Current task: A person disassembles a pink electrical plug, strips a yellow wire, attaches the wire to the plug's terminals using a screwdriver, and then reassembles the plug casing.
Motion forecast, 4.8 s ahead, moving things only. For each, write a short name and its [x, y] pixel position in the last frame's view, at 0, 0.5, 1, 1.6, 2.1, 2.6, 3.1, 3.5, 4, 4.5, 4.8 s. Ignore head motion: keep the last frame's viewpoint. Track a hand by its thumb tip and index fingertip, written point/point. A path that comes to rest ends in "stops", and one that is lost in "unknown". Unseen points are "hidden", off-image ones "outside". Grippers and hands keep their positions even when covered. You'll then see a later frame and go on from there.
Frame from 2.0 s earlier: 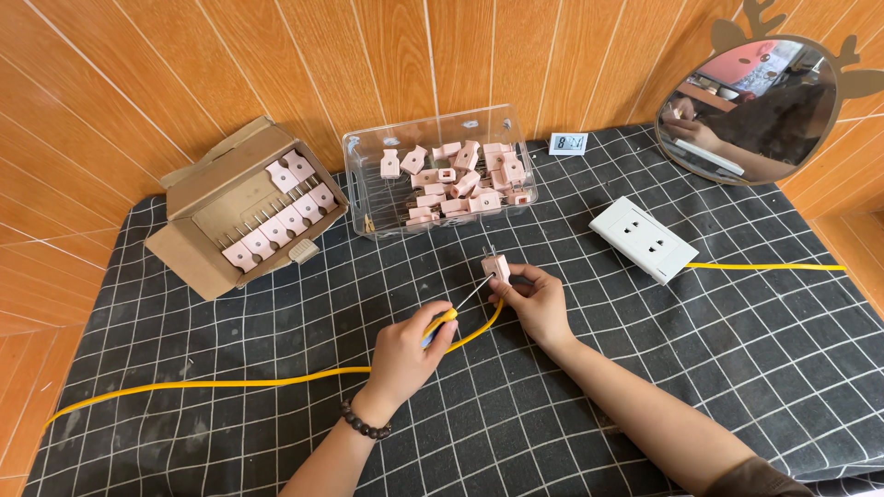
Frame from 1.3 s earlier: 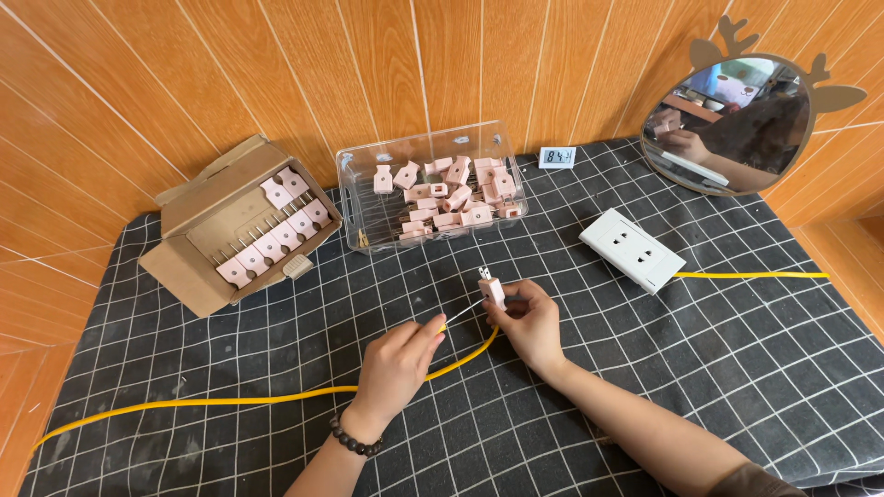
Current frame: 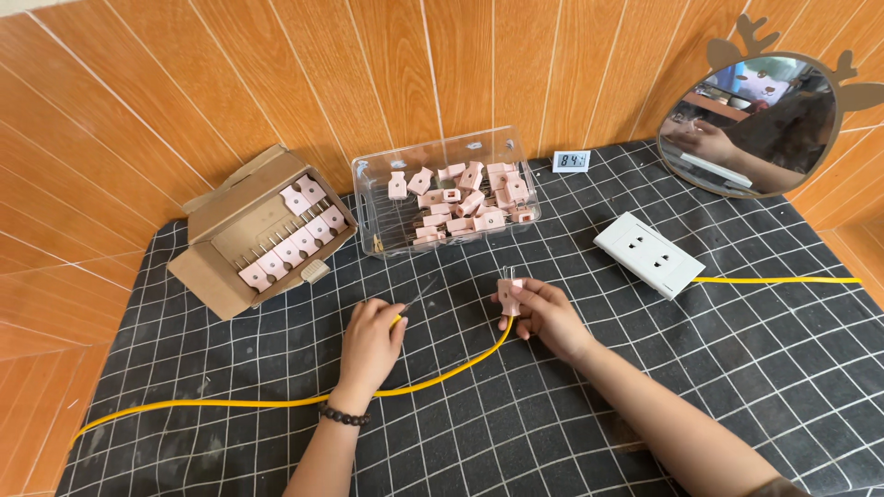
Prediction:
pink plug with yellow wire: [508, 295] [522, 303] [481, 362] [477, 362] [450, 343] [459, 339] [461, 327] stops
white power strip: [649, 254] [649, 254] [649, 254] [616, 258] [476, 349] [481, 350] [484, 335] [485, 329] stops
left hand: [405, 324]/[405, 313] [522, 414]/[523, 412] [482, 379]/[480, 350] [475, 379]/[473, 356] [456, 355]/[449, 328] [466, 344]/[456, 338] [472, 368]/[456, 307] [472, 362]/[454, 304] [471, 364]/[457, 313] [471, 363]/[458, 314] [472, 364]/[445, 301]
right hand: [510, 289]/[498, 285] [518, 297]/[513, 296] [485, 355]/[479, 344] [598, 290]/[634, 245] [464, 389]/[465, 319] [465, 391]/[469, 310] [491, 368]/[486, 293] [498, 361]/[487, 295] [498, 360]/[484, 303] [498, 359]/[486, 299] [499, 361]/[496, 282]

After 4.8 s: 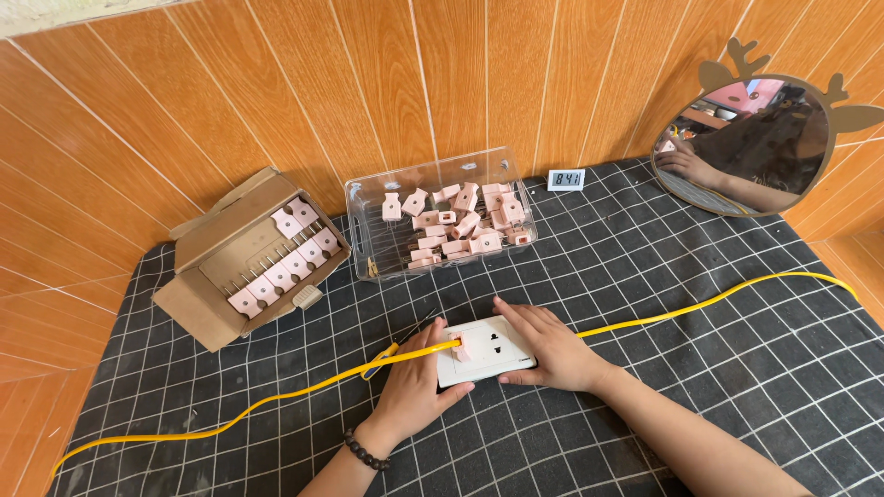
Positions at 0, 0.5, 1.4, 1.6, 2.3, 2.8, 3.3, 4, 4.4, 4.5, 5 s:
left hand: [471, 386]/[443, 321] [470, 386]/[447, 324] [470, 382]/[455, 334] [470, 382]/[452, 329] [470, 387]/[445, 322] [469, 386]/[452, 326] [470, 385]/[456, 334] [470, 384]/[452, 327] [470, 384]/[457, 336] stops
right hand: [500, 384]/[495, 302] [500, 383]/[491, 310] [499, 383]/[487, 317] [499, 383]/[489, 314] [500, 384]/[495, 303] [499, 383]/[489, 313] [499, 382]/[486, 321] stops

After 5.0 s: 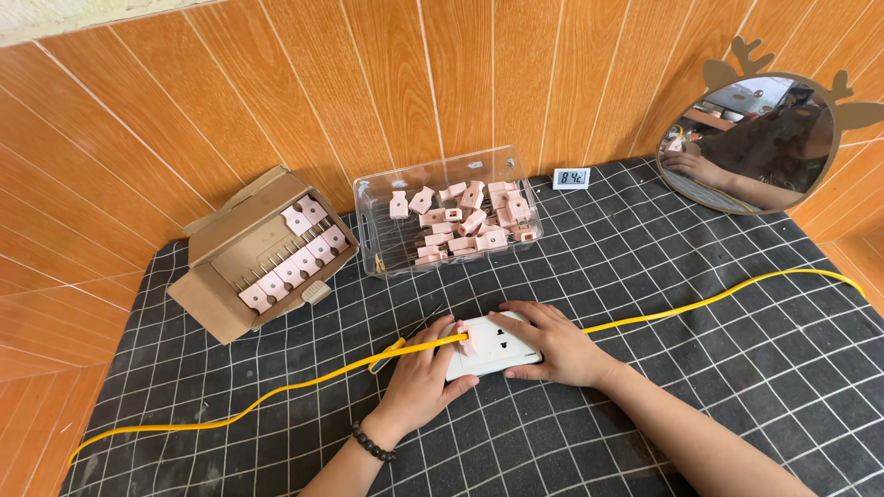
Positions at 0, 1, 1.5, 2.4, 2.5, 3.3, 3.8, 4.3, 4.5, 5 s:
left hand: [476, 378]/[462, 332] [476, 377]/[451, 316] [475, 377]/[454, 317] [474, 376]/[462, 331] [474, 377]/[463, 331] [475, 378]/[454, 318] [475, 377]/[459, 320] [475, 378]/[463, 328] [475, 380]/[453, 318] [475, 380]/[460, 324]
right hand: [504, 376]/[490, 314] [506, 377]/[504, 295] [506, 378]/[500, 300] [504, 376]/[490, 316] [505, 376]/[491, 316] [506, 378]/[500, 302] [504, 378]/[493, 312] [505, 377]/[491, 316] [507, 379]/[500, 303] [505, 377]/[492, 316]

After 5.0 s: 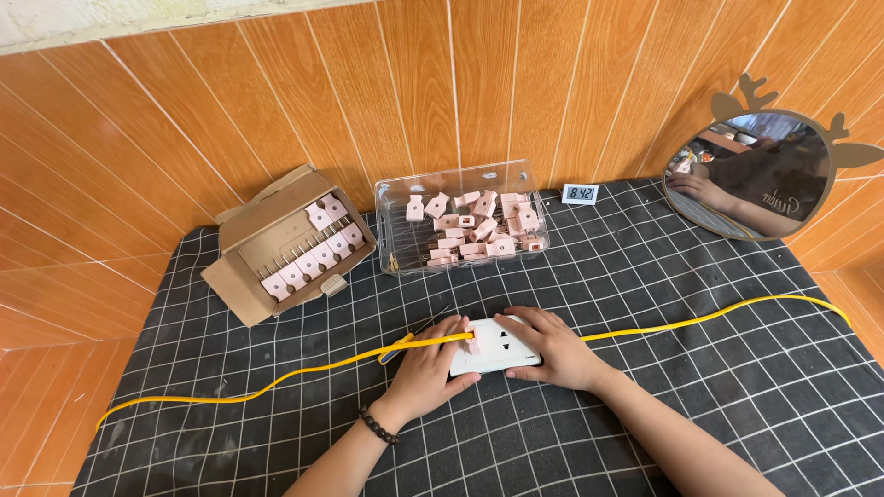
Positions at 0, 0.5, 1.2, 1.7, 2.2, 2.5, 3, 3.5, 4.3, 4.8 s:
pink plug with yellow wire: [471, 340] [471, 340] [471, 340] [471, 340] [468, 316] [506, 330] [502, 336] stops
left hand: [477, 376]/[466, 323] [477, 375]/[468, 327] [477, 376]/[463, 319] [481, 372]/[467, 320] [464, 320]/[468, 302] [512, 342]/[512, 319] [483, 370]/[479, 326] stops

